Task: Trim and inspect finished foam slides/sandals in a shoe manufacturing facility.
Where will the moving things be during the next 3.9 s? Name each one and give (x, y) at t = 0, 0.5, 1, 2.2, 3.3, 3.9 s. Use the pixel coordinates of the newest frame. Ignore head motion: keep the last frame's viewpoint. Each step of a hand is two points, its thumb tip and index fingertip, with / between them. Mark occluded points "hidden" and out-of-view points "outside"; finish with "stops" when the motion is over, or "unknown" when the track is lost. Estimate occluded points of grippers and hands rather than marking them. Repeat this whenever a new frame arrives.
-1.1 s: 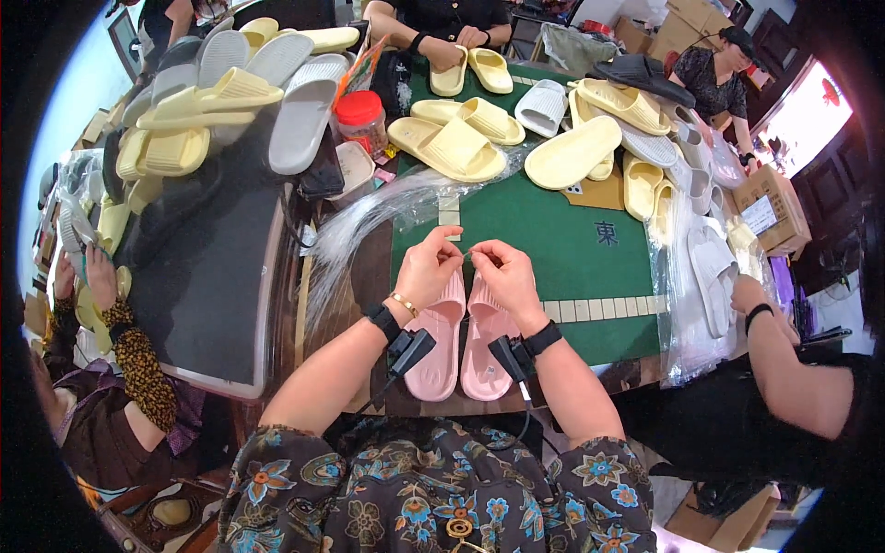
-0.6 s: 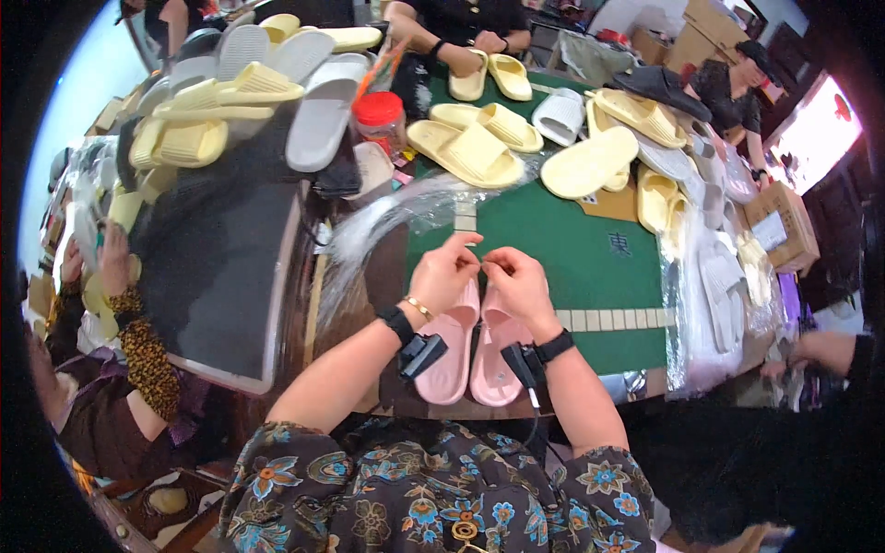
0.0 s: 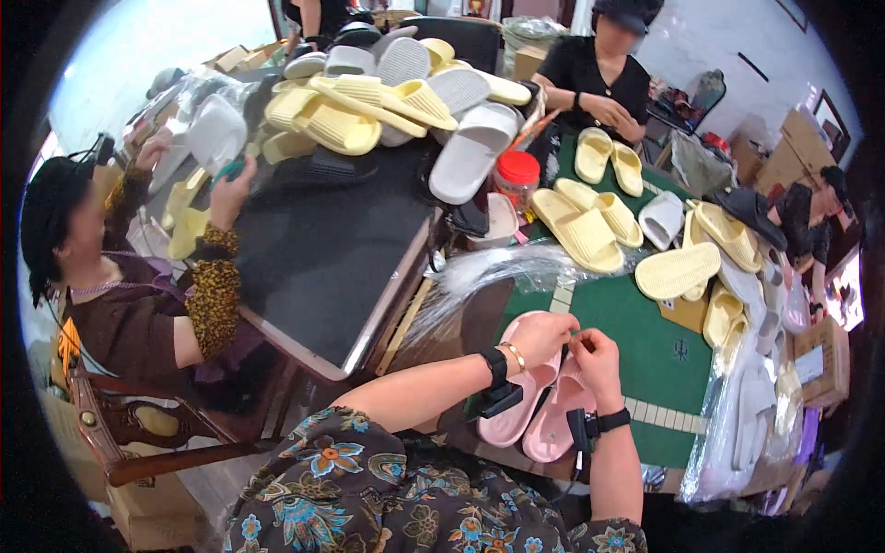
pink foam slide: (516, 384) (516, 384) (702, 370) stops
pink foam slide: (557, 412) (568, 401) (718, 389) (720, 415) stops
yellow foam slide: (326, 120) (326, 120) (328, 122) (579, 359) (548, 396) (550, 381)
yellow foam slide: hidden hidden hidden (570, 421) (651, 383) (601, 401)
left hand: (567, 335)/(571, 325) (379, 134)/(361, 106) (336, 103)/(327, 69) (564, 386)/(579, 320) (499, 374)/(512, 351) (482, 230)/(472, 238)
right hand: (575, 343)/(576, 343) (589, 394)/(603, 362) (729, 385)/(759, 372) (595, 387)/(596, 367) (660, 391)/(677, 375) (613, 410)/(628, 387)

